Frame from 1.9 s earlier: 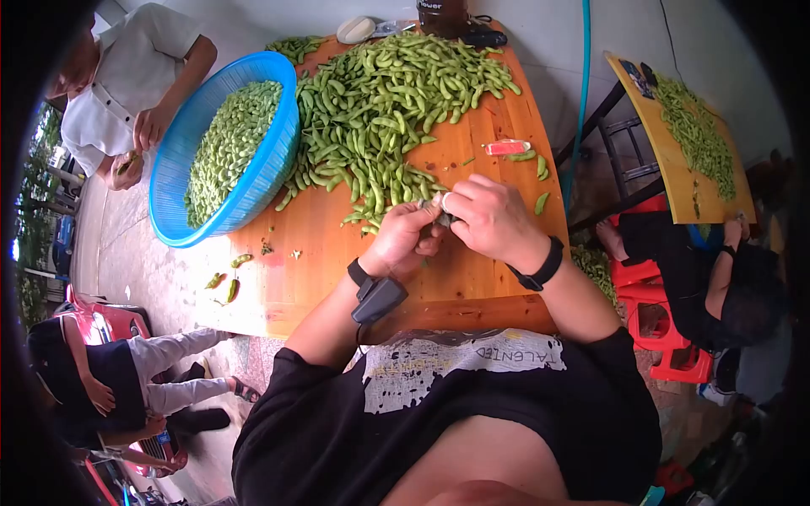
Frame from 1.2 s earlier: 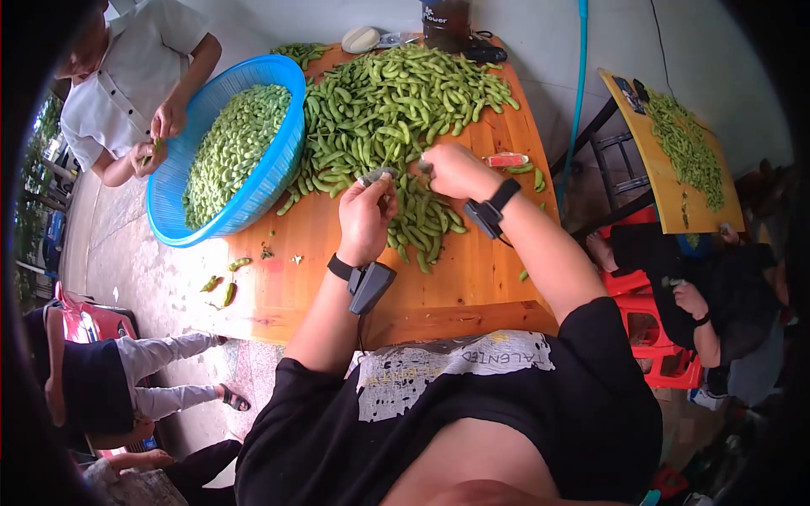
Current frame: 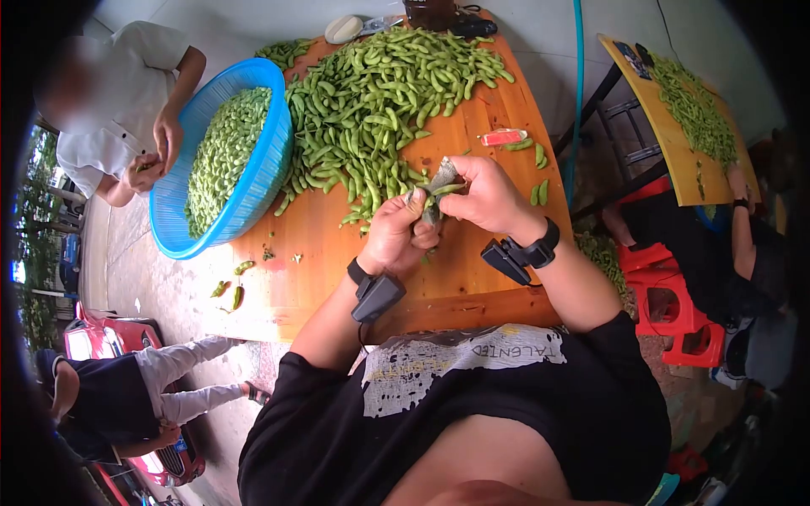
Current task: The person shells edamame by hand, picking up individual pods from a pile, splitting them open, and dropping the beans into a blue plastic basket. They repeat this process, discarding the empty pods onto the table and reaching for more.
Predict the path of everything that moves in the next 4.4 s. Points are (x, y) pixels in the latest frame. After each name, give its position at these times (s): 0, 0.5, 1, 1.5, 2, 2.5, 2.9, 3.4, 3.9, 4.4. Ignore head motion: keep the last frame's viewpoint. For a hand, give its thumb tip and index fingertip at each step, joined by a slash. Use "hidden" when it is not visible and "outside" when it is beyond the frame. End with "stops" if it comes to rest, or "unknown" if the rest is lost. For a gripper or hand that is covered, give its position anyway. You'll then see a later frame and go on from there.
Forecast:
green edamame pod: hidden hidden hidden (409, 178) (424, 191) hidden hidden hidden hidden hidden
green edamame pod: hidden hidden hidden hidden hidden hidden hidden hidden (426, 180) (428, 196)
left hand: (422, 193)/(427, 209) (424, 188)/(429, 209) (406, 184)/(416, 183) (401, 170)/(400, 198) (409, 180)/(416, 205) (426, 183)/(430, 209) (430, 199)/(441, 211) (398, 173)/(403, 185) (418, 181)/(425, 201) (416, 190)/(418, 211)
right hand: (441, 199)/(438, 193) (448, 214)/(449, 208) (448, 132)/(443, 128) (431, 176)/(428, 167) (433, 194)/(445, 188) (443, 207)/(445, 196) (454, 208)/(454, 198) (414, 138)/(412, 136) (437, 179)/(426, 167) (435, 196)/(430, 189)

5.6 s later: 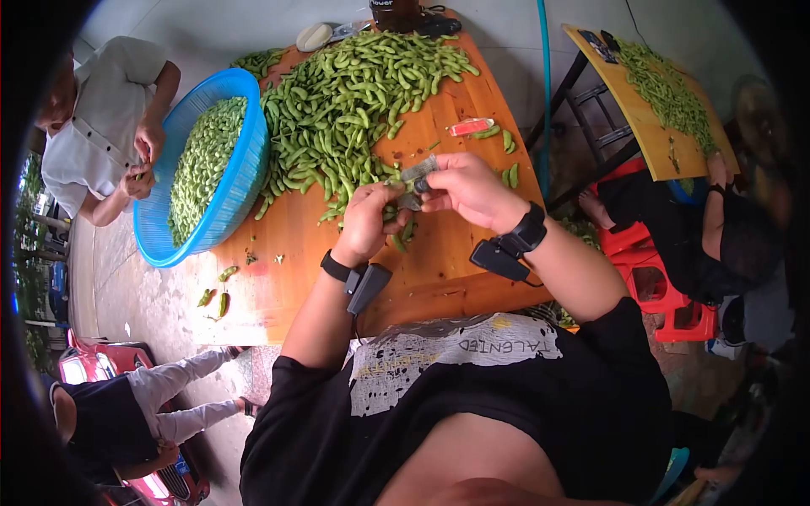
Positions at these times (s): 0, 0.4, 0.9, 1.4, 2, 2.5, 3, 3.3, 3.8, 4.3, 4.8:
green edamame pod: hidden hidden hidden hidden (403, 172) (394, 190) (406, 186) (404, 187) (394, 183) stops
left hand: (394, 180)/(405, 198) (400, 197)/(409, 212) (432, 240)/(429, 247) (348, 164)/(358, 168) (396, 183)/(401, 190) (386, 182)/(392, 186) (409, 197)/(412, 193) (402, 198)/(409, 200) (391, 189)/(399, 194) (387, 193)/(388, 203) (388, 190)/(392, 190)
right hand: (424, 179)/(411, 177) (434, 197)/(420, 191) (475, 190)/(467, 168) (462, 180)/(454, 171) (408, 179)/(395, 168) (417, 182)/(411, 179) (423, 186)/(408, 179) (433, 181)/(412, 176) (413, 178)/(404, 167) (420, 180)/(402, 177) (418, 180)/(410, 172)

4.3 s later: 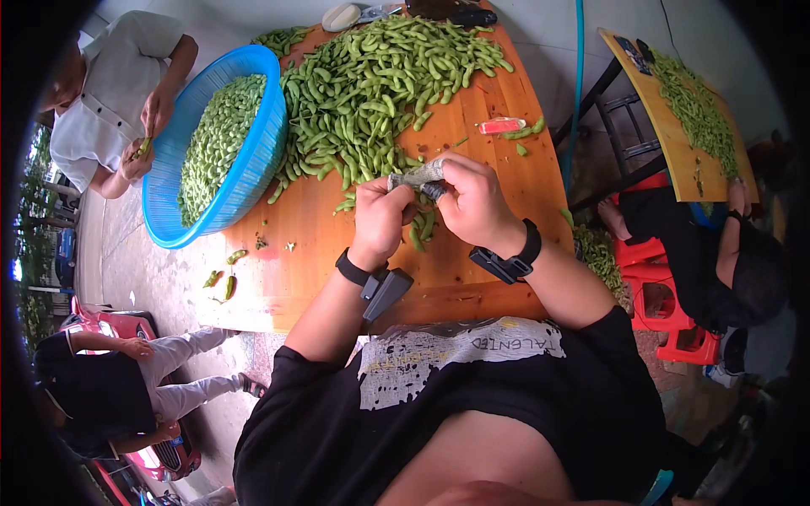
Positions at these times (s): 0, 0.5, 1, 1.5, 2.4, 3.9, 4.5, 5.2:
green edamame pod: hidden hidden hidden hidden (445, 171) (456, 196) hidden hidden
green edamame pod: hidden hidden hidden hidden hidden hidden (411, 127) (423, 183)
left hand: (410, 190)/(411, 201) (411, 187)/(415, 187) (423, 186)/(433, 192) (405, 177)/(406, 187) (417, 171)/(432, 201) (421, 194)/(424, 208) (369, 155)/(379, 154) (413, 177)/(424, 185)
right hand: (446, 180)/(428, 175) (445, 180)/(437, 171) (456, 180)/(445, 175) (502, 182)/(484, 170) (438, 181)/(427, 164) (468, 198)/(460, 190) (432, 120)/(426, 119) (443, 179)/(433, 167)

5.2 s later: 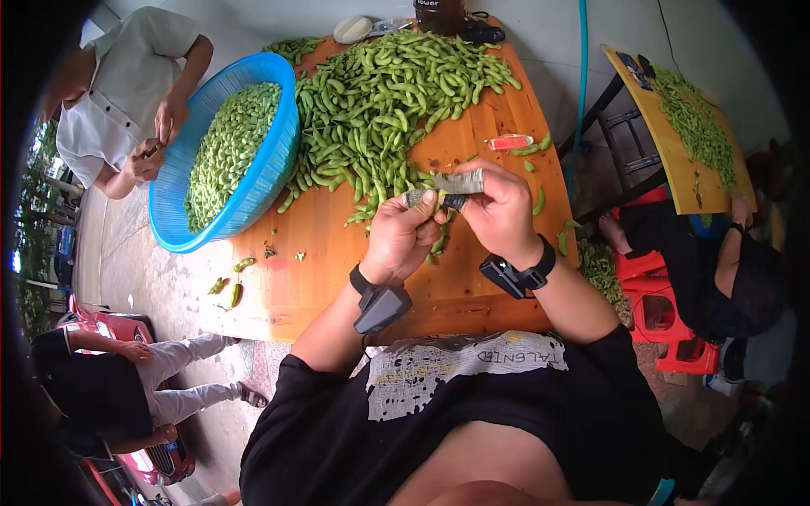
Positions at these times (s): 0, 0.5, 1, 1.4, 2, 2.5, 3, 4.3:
left hand: (429, 191)/(439, 199) (449, 214)/(450, 224) (430, 187)/(444, 196) (431, 193)/(437, 202) (442, 202)/(444, 207) (286, 260)/(292, 258) (272, 234)/(267, 228) (192, 177)/(189, 173)
right hand: (459, 194)/(449, 182) (481, 199)/(464, 192) (452, 190)/(449, 162) (453, 200)/(448, 187) (474, 176)/(469, 166) (308, 171)/(300, 172) (308, 178)/(303, 182) (317, 188)/(322, 188)

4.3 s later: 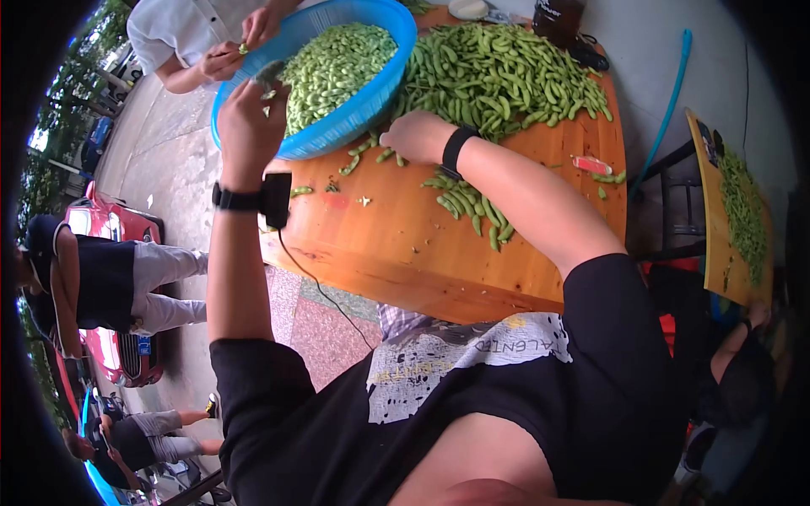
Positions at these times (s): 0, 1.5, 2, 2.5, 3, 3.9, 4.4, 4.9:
small red and white packet: (591, 164) (591, 164) (591, 164) (588, 167) (599, 141) stops
green edamame pod: hidden (520, 206) (559, 200) hidden hidden hidden hidden hidden
empty green pod shell: hidden hidden (609, 180) (595, 179) (610, 199) (610, 193) stops
left hand: (284, 85)/(282, 79) (515, 186)/(522, 186) (491, 172)/(498, 163) (452, 135)/(452, 137) (454, 135)/(459, 138) (482, 152)/(491, 148) (518, 192)/(521, 202) (515, 189)/(526, 197)
right hand: (401, 143)/(404, 145) (526, 213)/(531, 205) (571, 203)/(565, 199) (600, 175)/(596, 157) (627, 204)/(620, 200) (578, 100)/(585, 91) (534, 186)/(531, 171) (538, 187)/(528, 169)

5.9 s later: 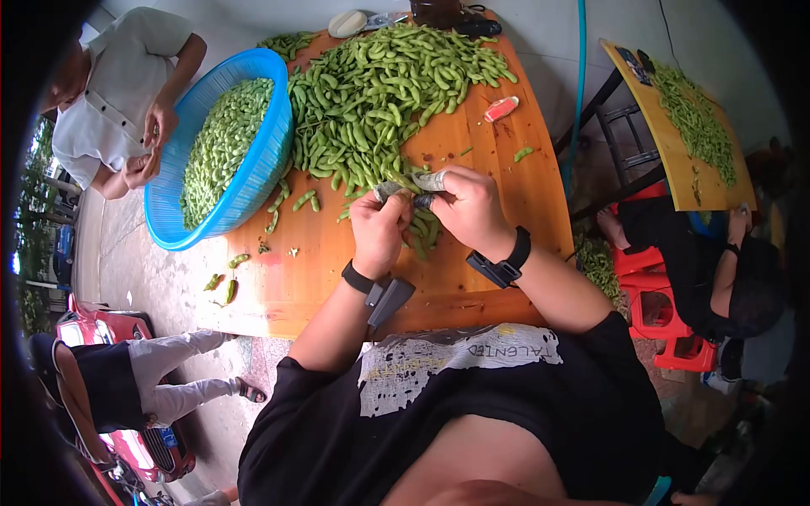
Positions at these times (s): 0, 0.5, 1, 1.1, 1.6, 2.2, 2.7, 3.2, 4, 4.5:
green edamame pod: (405, 183) (399, 188) (396, 190) (395, 191) (394, 188) (424, 188) (426, 205) (420, 184) (417, 197) (497, 165)
left hand: (402, 189)/(407, 197) (402, 194)/(404, 201) (392, 196)/(402, 200) (388, 196)/(398, 200) (396, 196)/(402, 203) (420, 195)/(423, 199) (416, 198)/(430, 199) (418, 196)/(417, 188) (419, 201)/(427, 204) (398, 193)/(406, 197)
right hand: (437, 192)/(430, 182) (437, 198)/(437, 194) (437, 198)/(441, 198) (432, 200)/(435, 198) (423, 193)/(418, 185) (438, 189)/(427, 180) (447, 187)/(433, 190) (431, 183)/(434, 184) (434, 191)/(439, 188) (520, 147)/(516, 145)

